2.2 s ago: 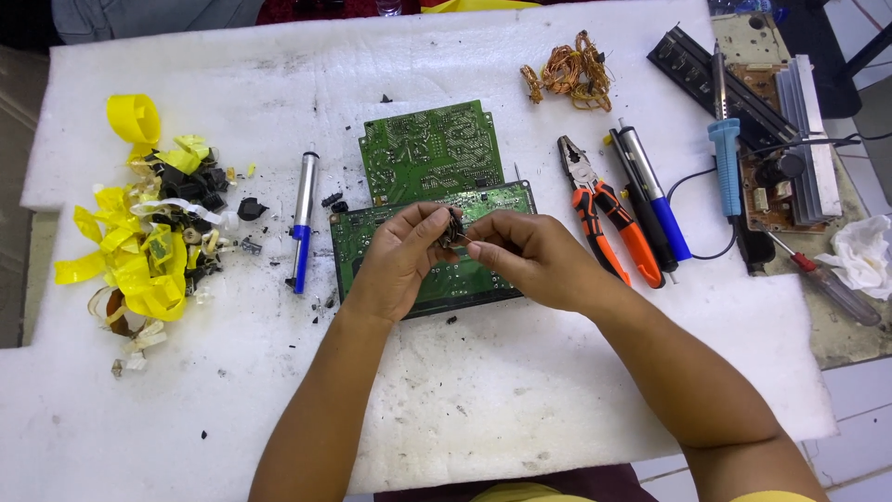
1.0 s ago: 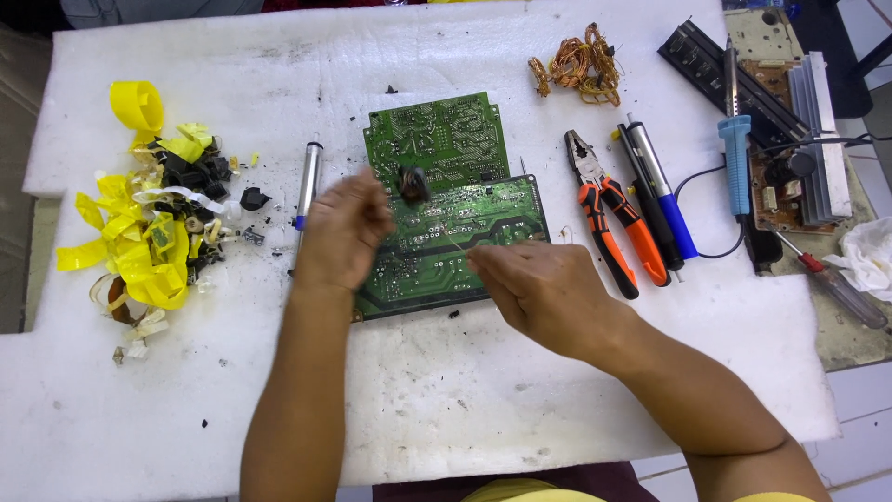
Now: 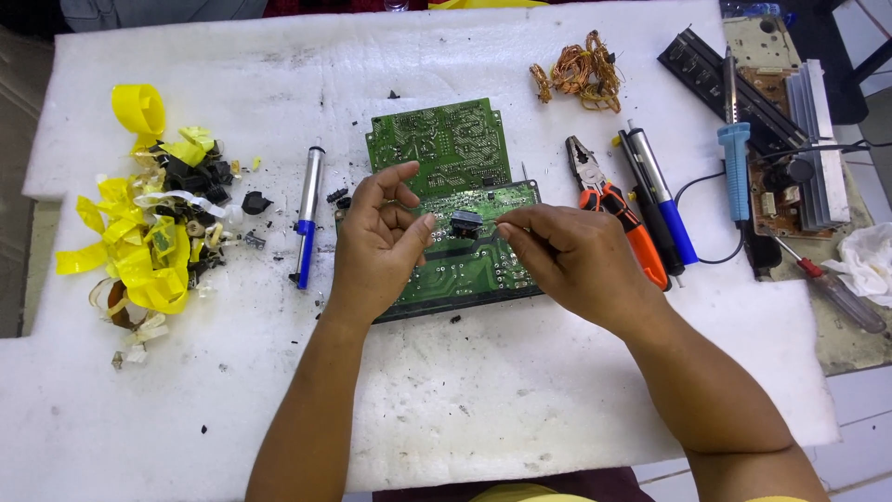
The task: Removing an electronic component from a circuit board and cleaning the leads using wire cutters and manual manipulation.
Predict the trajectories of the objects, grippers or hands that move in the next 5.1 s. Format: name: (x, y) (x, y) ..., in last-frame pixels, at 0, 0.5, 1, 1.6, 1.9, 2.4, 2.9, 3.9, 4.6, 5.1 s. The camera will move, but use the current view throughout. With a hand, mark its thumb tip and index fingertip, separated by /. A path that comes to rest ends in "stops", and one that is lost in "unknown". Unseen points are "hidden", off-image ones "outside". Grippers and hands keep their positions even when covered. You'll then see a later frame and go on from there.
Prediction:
small black transformer coil: (466, 224) (482, 260) (441, 215) (460, 255) (443, 234) (473, 259) (412, 199) (373, 183) (460, 218) (433, 207)
thin copper wire strand: (496, 224) (511, 225) (548, 222) (481, 244) (474, 246) (504, 221) (481, 228) hidden (477, 247) (475, 249)
left hand: (428, 220)/(412, 168) (486, 274)/(503, 239) (443, 231)/(449, 199) (463, 277)/(465, 225) (453, 255)/(451, 220) (475, 273)/(480, 224) (397, 193)/(386, 167) (375, 196)/(377, 167) (451, 225)/(452, 198) (429, 211)/(441, 189)
right hand: (507, 223)/(498, 217) (525, 221)/(512, 216) (566, 228)/(558, 219) (485, 258)/(476, 243) (487, 255)/(479, 249) (515, 225)/(507, 217) (497, 242)/(479, 234) (592, 273)/(599, 206) (482, 259)/(483, 260) (484, 256)/(482, 256)

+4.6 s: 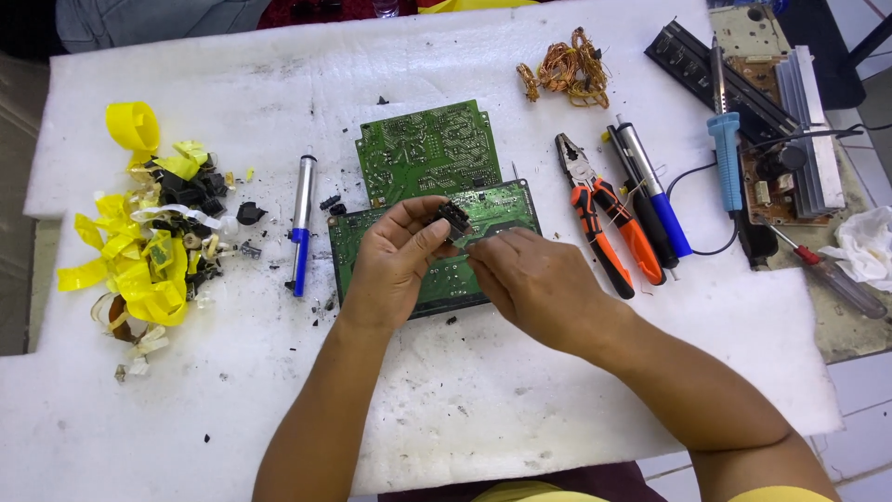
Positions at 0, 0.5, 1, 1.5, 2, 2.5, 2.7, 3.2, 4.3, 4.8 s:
small black transformer coil: (452, 220) (424, 211) (455, 246) (427, 214) (433, 230) (395, 209) (394, 198) (445, 248) (422, 228) (449, 238)
thin copper wire strand: (468, 248) (466, 251) (501, 217) (509, 206) (508, 212) (520, 205) (519, 203) (472, 244) (474, 246) (583, 268)
left hand: (442, 228)/(443, 201) (421, 215)/(432, 193) (452, 254)/(464, 228) (414, 218)/(423, 198) (423, 228)/(438, 206) (383, 217)/(394, 200) (384, 208)/(393, 193) (451, 259)/(449, 232) (426, 242)/(429, 216) (440, 244)/(433, 204)
right hand: (474, 260)/(475, 261) (475, 257)/(473, 257) (515, 222)/(506, 214) (522, 219)/(515, 207) (522, 220)/(511, 212) (533, 213)/(522, 207) (526, 213)/(520, 202) (466, 257)/(475, 245) (497, 258)/(482, 244) (460, 274)/(468, 215)

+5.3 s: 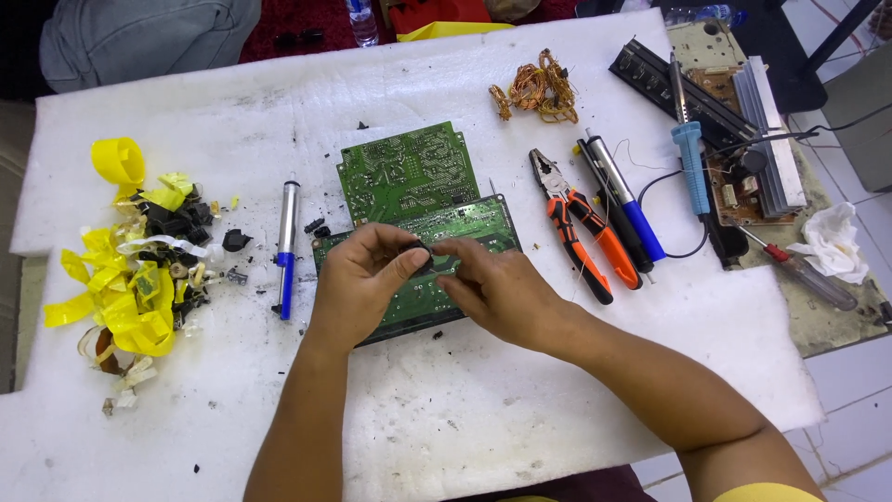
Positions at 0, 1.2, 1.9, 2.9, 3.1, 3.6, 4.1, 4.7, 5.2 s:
small black transformer coil: (420, 257) (421, 254) (411, 262) (434, 258) (428, 251) (418, 277) (416, 258) (386, 230) (368, 222)
thin copper wire strand: (578, 279) hidden (436, 272) (452, 263) (448, 262) (440, 287) (448, 259) (436, 268) (433, 267)
left hand: (419, 255)/(415, 243) (423, 272)/(417, 243) (420, 279)/(425, 244) (437, 277)/(425, 248) (429, 264)/(418, 239) (434, 298)/(433, 264) (417, 266)/(409, 228) (380, 229)/(387, 208) (362, 224)/(371, 206)
right hand: (447, 278)/(435, 250) (455, 282)/(438, 226) (446, 272)/(439, 269) (444, 277)/(437, 233) (449, 267)/(446, 242) (452, 288)/(443, 279) (458, 261)/(452, 259) (450, 269)/(438, 266) (451, 275)/(440, 276)

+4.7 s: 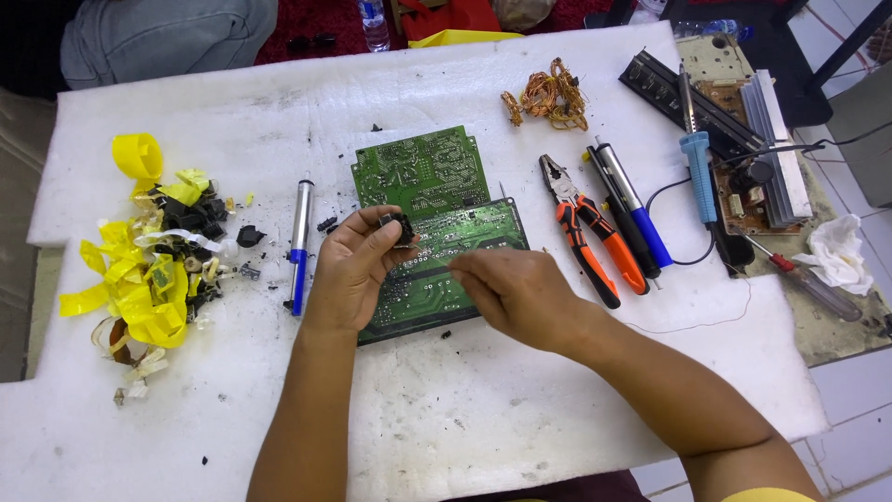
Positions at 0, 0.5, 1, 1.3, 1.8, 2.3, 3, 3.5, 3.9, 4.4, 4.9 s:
small black transformer coil: (399, 230) (382, 222) (453, 265) (445, 254) (441, 248) (433, 248) (444, 266) (420, 236) (419, 233) (430, 264) (387, 228)
thin copper wire strand: (447, 268) (444, 267) (542, 256) (544, 251) (550, 251) (454, 260) (460, 254) (442, 260) (433, 268) (461, 250) (425, 276)
left hand: (393, 229)/(399, 209) (375, 224)/(384, 206) (467, 278)/(457, 249) (451, 261)/(440, 236) (441, 248)/(434, 211) (441, 253)/(438, 228) (458, 280)/(455, 244) (414, 232)/(426, 215) (407, 231)/(421, 216) (437, 277)/(441, 248) (376, 222)/(389, 208)
right hand: (462, 269)/(450, 266) (462, 275)/(451, 276) (456, 290)/(442, 229) (448, 279)/(450, 234) (456, 270)/(465, 239) (462, 271)/(450, 239) (467, 256)/(459, 251) (455, 275)/(445, 270) (447, 281)/(438, 276) (474, 251)/(464, 250) (448, 291)/(429, 284)

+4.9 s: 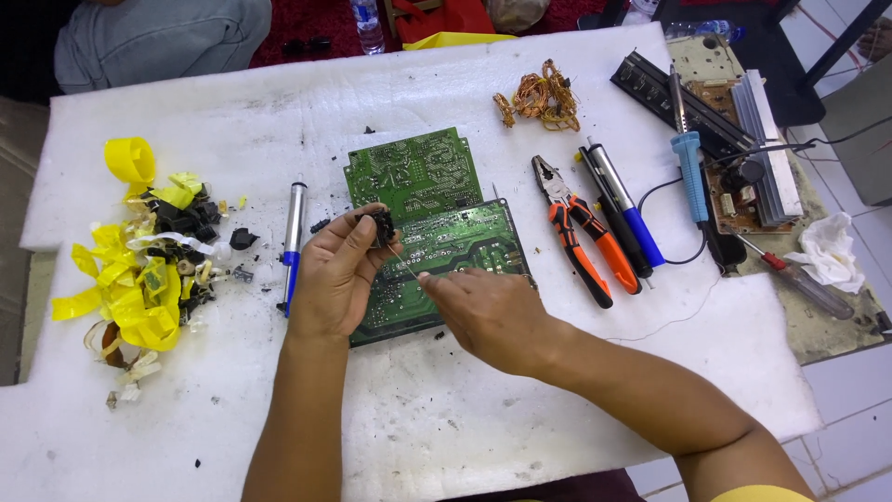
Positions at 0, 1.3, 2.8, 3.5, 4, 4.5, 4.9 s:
small black transformer coil: (381, 229) (429, 282) (412, 237) (433, 259) (423, 247) (422, 275) (391, 236)
thin copper wire strand: (418, 276) (452, 281) (442, 277) (453, 268) (448, 259) (454, 264) (423, 284)
left hand: (369, 223)/(382, 209) (443, 301)/(444, 267) (419, 247)/(410, 226) (434, 260)/(423, 231) (431, 254)/(421, 235) (431, 290)/(433, 241) (389, 238)/(392, 220)
right hand: (440, 292)/(422, 285) (462, 284)/(447, 270) (450, 284)/(443, 272) (446, 282)/(449, 258) (457, 270)/(445, 250) (465, 261)/(454, 257) (443, 291)/(428, 287)

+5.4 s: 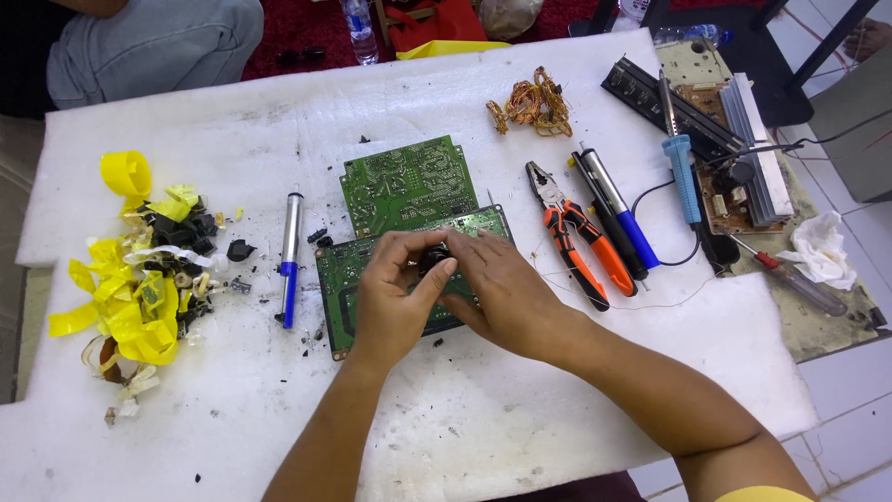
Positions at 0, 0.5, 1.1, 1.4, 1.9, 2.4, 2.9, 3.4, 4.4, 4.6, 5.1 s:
small black transformer coil: (433, 259) (435, 275) (414, 233) (411, 250) (390, 241) (392, 259) (387, 244) (397, 232) (437, 262) (416, 239) (433, 275)
thin copper wire strand: (546, 276) (452, 270) (437, 272) (452, 257) (426, 293) (454, 260) (475, 242) (445, 281) (454, 252) (440, 270) (464, 253)
left hand: (450, 261)/(440, 235) (436, 278)/(430, 238) (401, 242)/(417, 240) (403, 261)/(412, 236) (385, 242)/(387, 225) (390, 256)/(368, 212) (385, 258)/(387, 232) (382, 234)/(394, 225) (432, 263)/(448, 248) (405, 241)/(421, 233) (431, 274)/(440, 249)
right hand: (445, 299)/(440, 240) (460, 266)/(450, 261) (447, 275)/(438, 280) (458, 255)/(454, 250) (440, 293)/(431, 299) (468, 259)/(458, 257) (486, 241)/(477, 238) (457, 273)/(451, 232) (461, 258)/(453, 250) (450, 278)/(446, 274) (472, 250)/(467, 244)

